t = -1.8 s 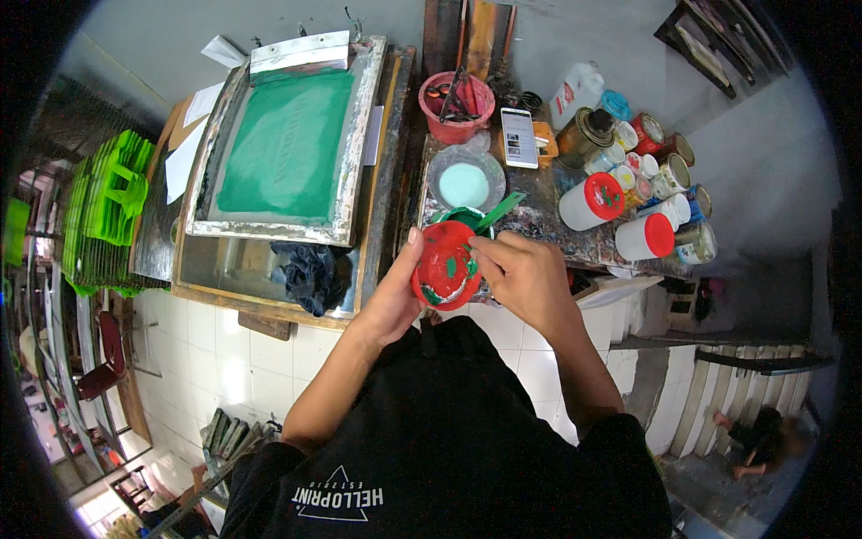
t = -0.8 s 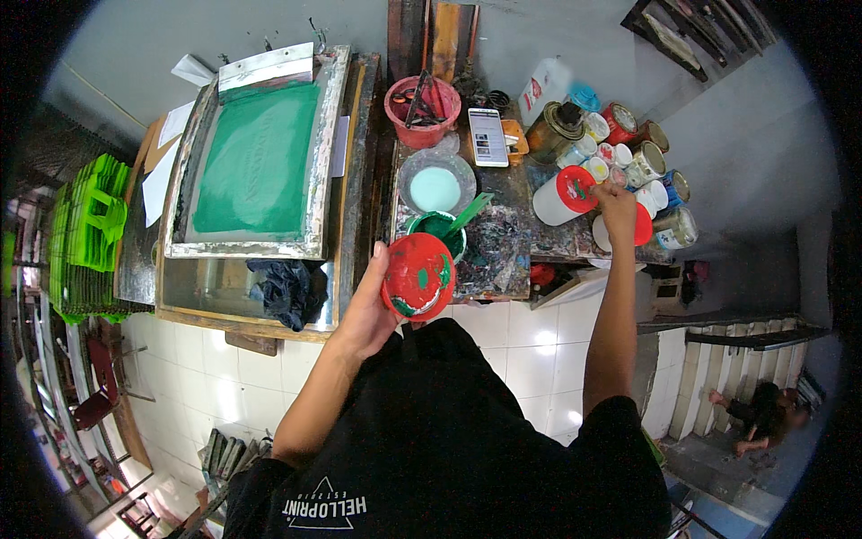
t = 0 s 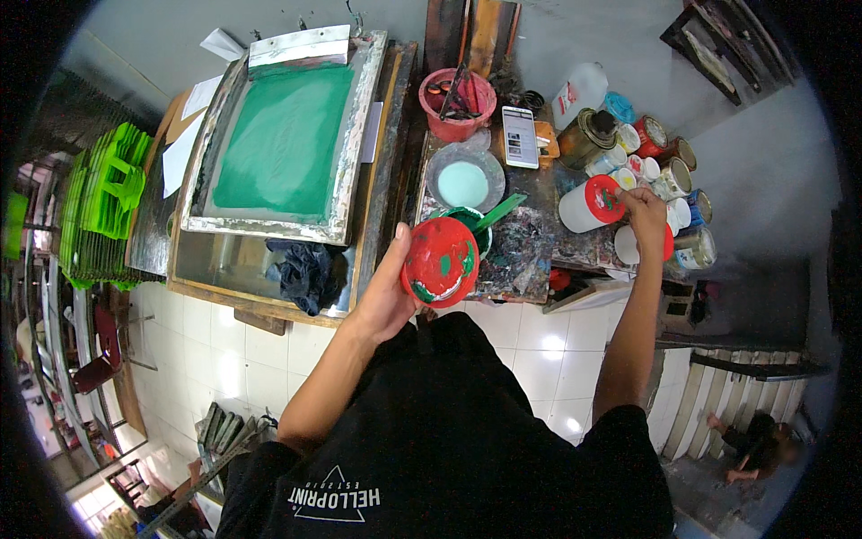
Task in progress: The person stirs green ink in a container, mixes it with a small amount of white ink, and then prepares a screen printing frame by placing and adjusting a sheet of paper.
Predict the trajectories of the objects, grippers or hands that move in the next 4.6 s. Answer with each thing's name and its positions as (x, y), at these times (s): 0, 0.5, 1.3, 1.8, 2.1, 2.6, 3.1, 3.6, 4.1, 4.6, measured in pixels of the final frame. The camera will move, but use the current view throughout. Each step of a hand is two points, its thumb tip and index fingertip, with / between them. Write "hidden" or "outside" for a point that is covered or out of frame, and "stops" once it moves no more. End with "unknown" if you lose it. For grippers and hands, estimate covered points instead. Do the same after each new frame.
red plastic lid with green ink stains: (440, 261) (449, 264) (447, 273) (448, 272) (450, 279) (453, 282) (449, 275) (450, 287) (448, 282) (446, 278)
left hand: (397, 223)/(450, 230) (411, 220)/(462, 230) (424, 241)/(464, 249) (427, 238)/(464, 247) (439, 248)/(467, 256) (445, 251)/(466, 254) (433, 239)/(467, 246) (437, 255)/(467, 261) (427, 243)/(465, 255) (418, 237)/(461, 251)
right hand: (619, 192)/(621, 195) (520, 249)/(516, 236) (479, 276)/(468, 252) (482, 278)/(471, 252) (484, 278)/(475, 259) (490, 278)/(483, 266) (488, 278)/(477, 259) (485, 288)/(476, 276) (480, 277)/(483, 269) (476, 288)/(475, 274)

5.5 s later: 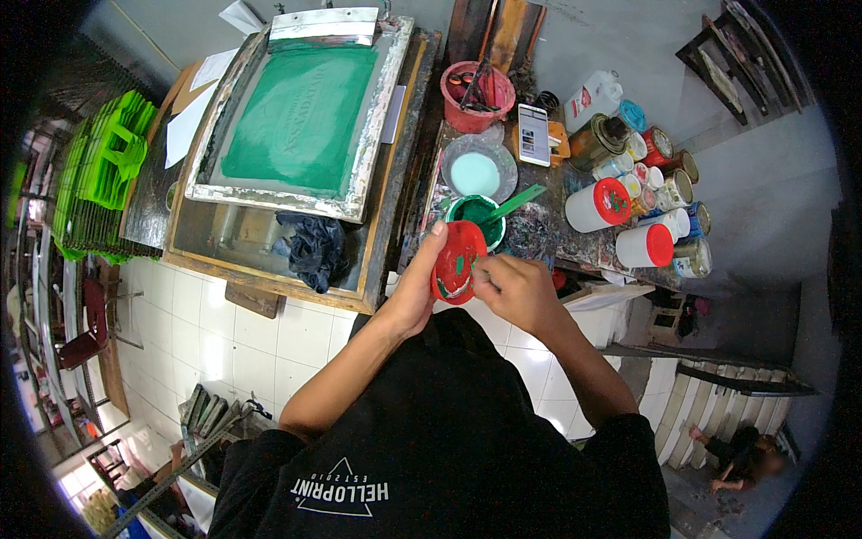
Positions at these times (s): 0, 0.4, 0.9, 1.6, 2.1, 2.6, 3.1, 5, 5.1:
red plastic lid with green ink stains: (458, 263) (460, 260) (474, 253) (455, 242) (458, 239) (454, 236) (457, 226) (462, 235) (462, 235)
left hand: (434, 221)/(471, 235) (436, 217)/(475, 229) (444, 213)/(490, 226) (410, 201)/(472, 212) (410, 197)/(475, 208) (404, 199)/(472, 202) (408, 210)/(466, 197) (426, 224)/(472, 207) (426, 224)/(472, 208)
right hand: (479, 276)/(482, 270) (486, 258)/(486, 254) (531, 244)/(523, 246) (622, 198)/(622, 204) (626, 198)/(627, 201) (631, 201)/(636, 201) (470, 280)/(467, 245) (461, 279)/(468, 270) (462, 279)/(469, 270)

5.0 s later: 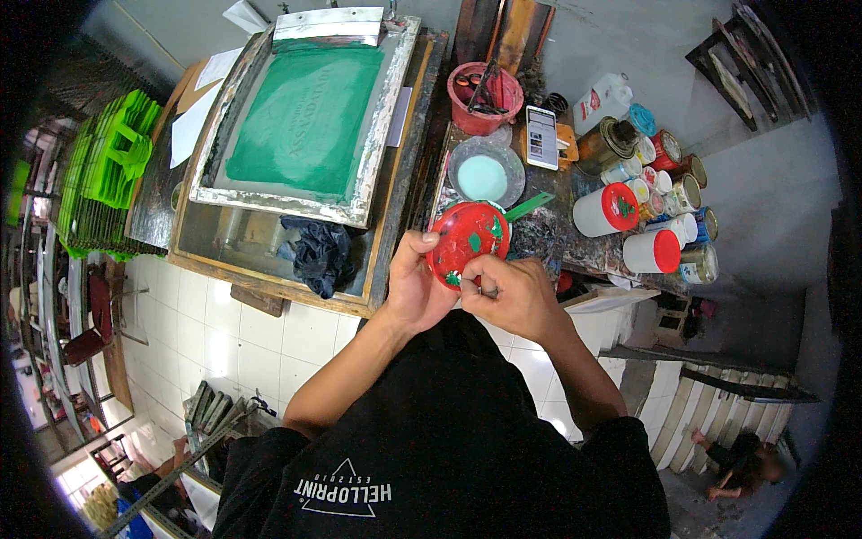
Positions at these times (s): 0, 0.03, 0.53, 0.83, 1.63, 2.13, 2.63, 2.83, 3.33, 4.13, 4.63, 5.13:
red plastic lid with green ink stains: (467, 243) (468, 242) (469, 248) (463, 238) (430, 237) (432, 234) (423, 235) (423, 234) (423, 234) (425, 230) (526, 261) (560, 278)
left hand: (431, 232)/(479, 215) (432, 232)/(478, 215) (436, 232)/(484, 221) (413, 218)/(470, 206) (375, 220)/(435, 204) (376, 220)/(434, 201) (366, 222)/(426, 202) unknown
right hand: (467, 286)/(474, 278) (467, 287)/(474, 278) (475, 279)/(482, 275) (573, 231)/(568, 228) (640, 206)/(636, 205) (636, 219)/(633, 211) (635, 213)/(632, 206) (636, 210)/(633, 201) (632, 212)/(633, 201) (630, 205)/(634, 200) (633, 218)/(635, 212) (535, 309)/(564, 247)

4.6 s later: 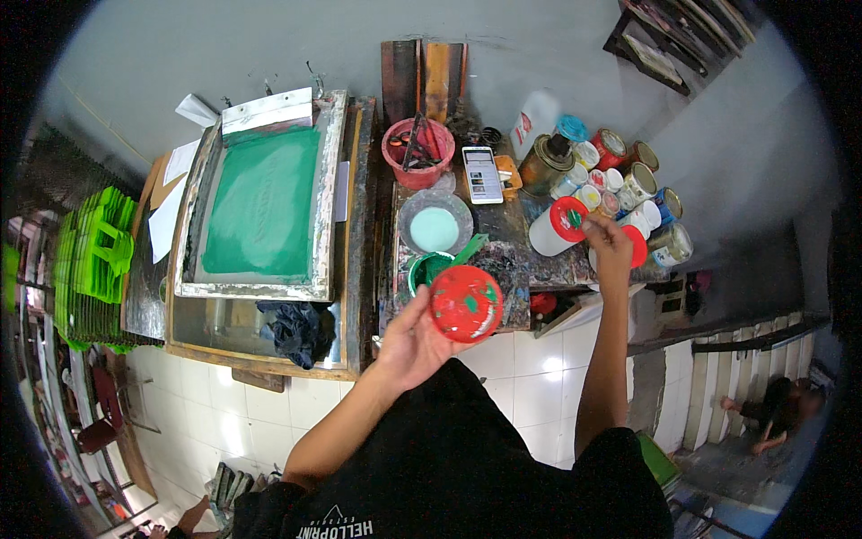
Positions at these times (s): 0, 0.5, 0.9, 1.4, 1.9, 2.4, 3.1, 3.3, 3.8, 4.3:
red plastic lid with green ink stains: (465, 303) (514, 307) (519, 263) (503, 265) stops
left hand: (422, 282)/(467, 279) (490, 287)/(518, 291) (416, 280)/(473, 282) (273, 331)/(330, 316) (181, 352)/(191, 357) (172, 390)/(179, 394) (192, 377)/(200, 380) (195, 367)/(203, 372) (218, 348)/(229, 354) (217, 306)/(248, 304)
right hand: (583, 227)/(585, 219) (504, 340)/(520, 274) (504, 275)/(530, 242) (548, 245)/(557, 235) (381, 307)/(386, 288) (342, 326)/(335, 310) (340, 340)/(334, 321) (336, 346)/(333, 321) (333, 346)/(327, 322) (326, 341)/(320, 330)

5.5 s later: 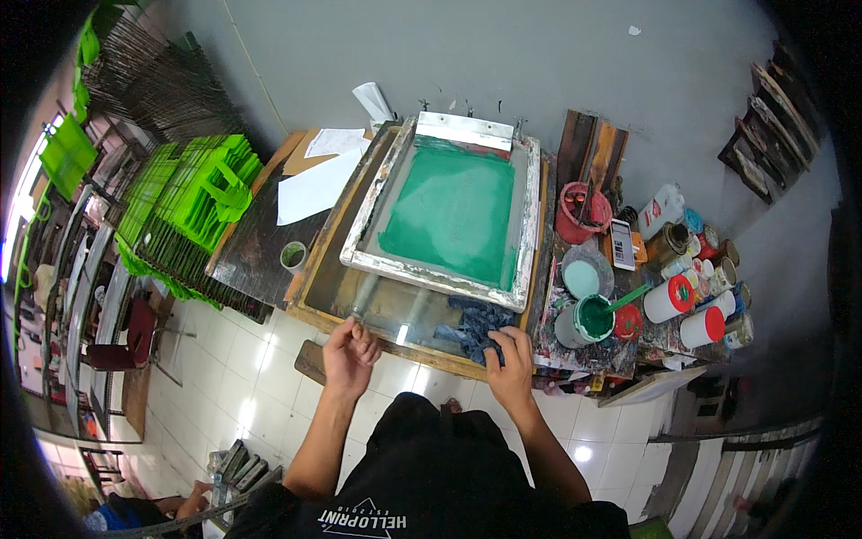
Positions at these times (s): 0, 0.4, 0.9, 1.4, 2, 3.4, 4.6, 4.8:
left hand: (348, 319)/(354, 336) (348, 348)/(358, 354) (304, 423)/(302, 431) (274, 291)/(262, 286) (281, 280)/(277, 275) (276, 290)/(278, 294) (290, 279)/(291, 279) (292, 279)/(292, 277)
right hand: (491, 350)/(494, 335) (491, 350)/(496, 335) (493, 352)/(496, 337) (496, 358)/(501, 339) (494, 360)/(504, 345) (487, 367)/(501, 367) (504, 363)/(512, 343) (503, 361)/(511, 343)

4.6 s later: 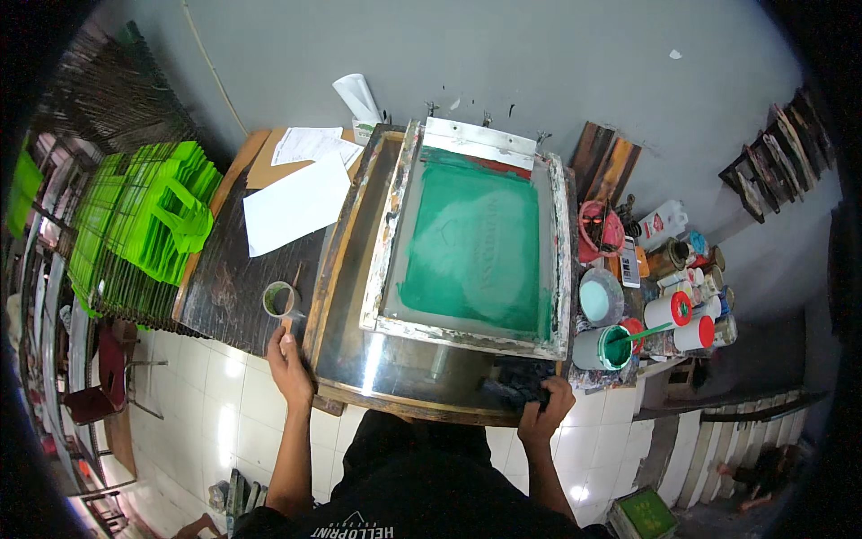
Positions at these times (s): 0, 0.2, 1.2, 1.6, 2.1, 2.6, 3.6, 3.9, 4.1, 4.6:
left hand: (286, 336)/(283, 329) (288, 335)/(284, 326) (252, 326)/(302, 303) (268, 325)/(354, 311) (319, 327)/(432, 302) (372, 362)/(440, 354) (515, 366)/(541, 348) (553, 375)/(552, 348) (550, 379)/(553, 367) (535, 368)/(558, 373)
right hand: (537, 403)/(545, 384) (536, 401)/(544, 384) (539, 394)/(547, 377) (538, 395)/(545, 378) (519, 380)/(522, 367) (522, 401)/(539, 374) (525, 398)/(529, 390) (538, 406)/(536, 401) (532, 407)/(527, 407) (526, 405)/(522, 401)

